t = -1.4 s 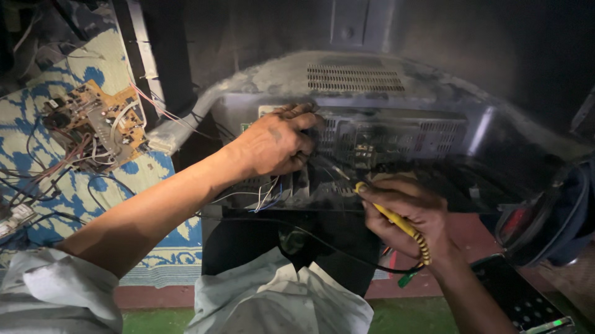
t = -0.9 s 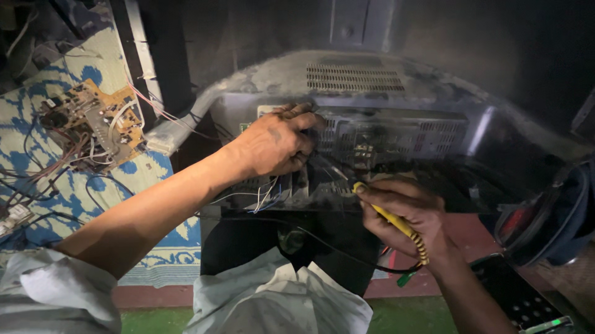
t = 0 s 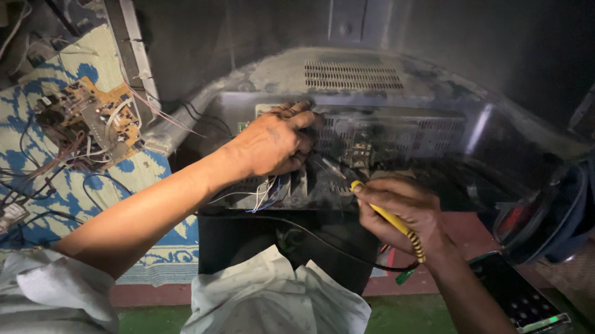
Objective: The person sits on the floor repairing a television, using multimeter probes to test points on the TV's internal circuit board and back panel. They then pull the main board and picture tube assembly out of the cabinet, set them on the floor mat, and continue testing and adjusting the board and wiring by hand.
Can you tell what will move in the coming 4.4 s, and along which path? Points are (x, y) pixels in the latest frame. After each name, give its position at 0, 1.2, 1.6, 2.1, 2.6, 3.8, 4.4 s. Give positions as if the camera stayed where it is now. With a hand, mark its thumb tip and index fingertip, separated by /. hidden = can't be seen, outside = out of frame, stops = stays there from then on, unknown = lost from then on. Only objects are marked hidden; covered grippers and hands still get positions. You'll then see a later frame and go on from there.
yellow soldering iron: (384, 212) (342, 205) (337, 209) (335, 200) (341, 195) (354, 216) (353, 211)
left hand: (298, 152)/(299, 146) (283, 159)/(285, 153) (274, 165)/(274, 161) (270, 158)/(270, 146) (277, 155)/(277, 145) (254, 154)/(274, 129) (289, 221)/(298, 208)
right hand: (361, 197)/(359, 186) (330, 194)/(326, 185) (321, 196)/(315, 191) (319, 188)/(316, 182) (325, 185)/(321, 174) (329, 198)/(331, 196) (332, 199)/(330, 190)

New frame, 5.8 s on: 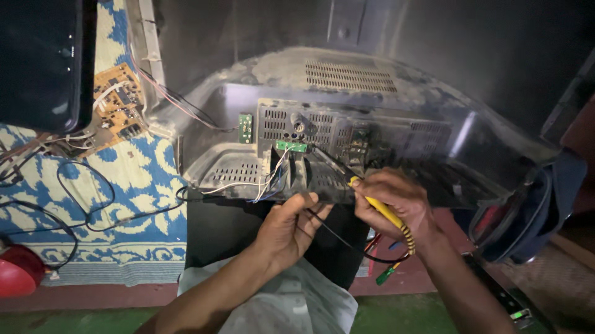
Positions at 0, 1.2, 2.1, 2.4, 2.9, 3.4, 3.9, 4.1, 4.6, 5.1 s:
yellow soldering iron: (378, 206) (383, 202) (421, 225) (425, 237) (418, 232) (390, 199) (384, 197) stops
left hand: (310, 196)/(315, 195) (314, 194)/(318, 194) (300, 267)/(301, 267) (296, 172)/(317, 154) (306, 156)/(312, 153) (291, 190)/(295, 185) (299, 210)/(298, 212) (295, 199)/(299, 214) (299, 198)/(306, 204) (300, 198)/(306, 202)
right hand: (355, 193)/(360, 188) (363, 193)/(359, 181) (412, 206)/(417, 201) (418, 221)/(431, 217) (406, 221)/(416, 213) (370, 192)/(374, 182) (365, 188)/(369, 179) (365, 189)/(368, 179) (364, 190)/(368, 181) (362, 194)/(365, 185)

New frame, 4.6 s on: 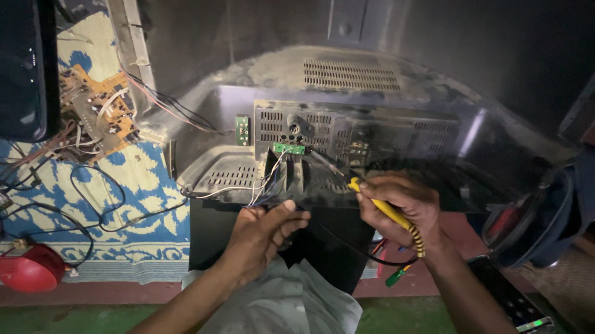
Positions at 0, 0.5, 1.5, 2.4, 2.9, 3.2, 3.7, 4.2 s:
yellow soldering iron: (381, 206) (378, 206) (377, 209) (376, 209) (378, 209) (378, 209) (393, 210) (449, 230)
left hand: (287, 204)/(296, 211) (289, 205)/(297, 208) (290, 209)/(296, 214) (292, 207)/(296, 217) (291, 207)/(297, 215) (293, 207)/(296, 213) (291, 205)/(298, 214) (320, 160)/(340, 137)
right hand: (359, 196)/(363, 188) (357, 201)/(360, 191) (352, 201)/(361, 196) (353, 202)/(356, 193) (355, 207)/(355, 194) (355, 205)/(356, 194) (376, 210)/(378, 192) (446, 221)/(455, 223)

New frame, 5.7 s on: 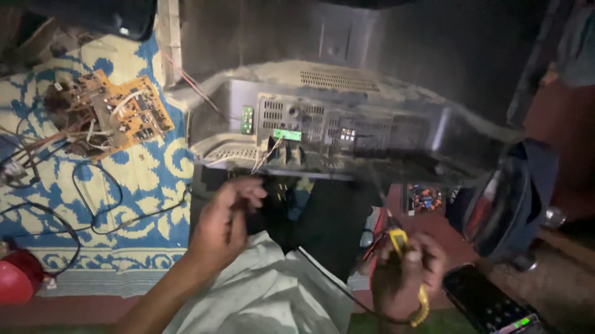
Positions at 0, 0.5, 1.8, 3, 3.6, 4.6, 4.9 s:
yellow soldering iron: (403, 250) (377, 246) hidden outside stops
left hand: (242, 211)/(259, 183) (280, 259)/(285, 242) (96, 306)/(89, 312) (271, 205)/(271, 193) (283, 218)/(290, 205) (276, 220)/(277, 200) (274, 215)/(272, 225)
right hand: (417, 253)/(422, 238) (374, 269)/(370, 256) (288, 238)/(290, 229) (348, 141)/(350, 138) (288, 166)/(291, 165) (287, 159)/(293, 158) (287, 161)/(296, 157)

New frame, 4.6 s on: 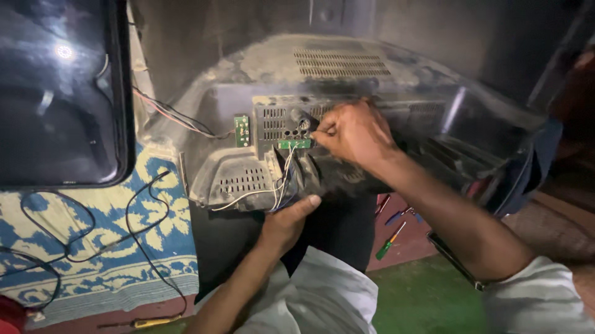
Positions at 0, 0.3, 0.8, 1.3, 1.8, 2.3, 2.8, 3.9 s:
left hand: (311, 204)/(305, 181) (302, 196)/(298, 204) (340, 247)/(331, 200) (316, 234)/(306, 149) (302, 231)/(308, 145) (282, 208)/(308, 145) (284, 203)/(307, 144) (286, 198)/(310, 148)
right hand: (316, 137)/(320, 135) (315, 139)/(323, 133) (315, 140)/(323, 135) (317, 135)/(322, 128) (316, 137)/(323, 130) (325, 138)/(327, 132) (331, 142)/(328, 137) (336, 149)/(336, 149)

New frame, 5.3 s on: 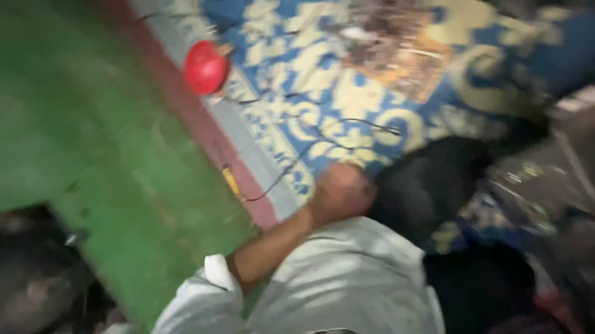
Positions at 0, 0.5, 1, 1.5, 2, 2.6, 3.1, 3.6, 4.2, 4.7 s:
yellow soldering iron: (230, 179) (283, 222) (368, 292) outside outside outside outside outside (535, 331) outside
left hand: (360, 184)/(359, 172) (231, 170)/(225, 164) unknown

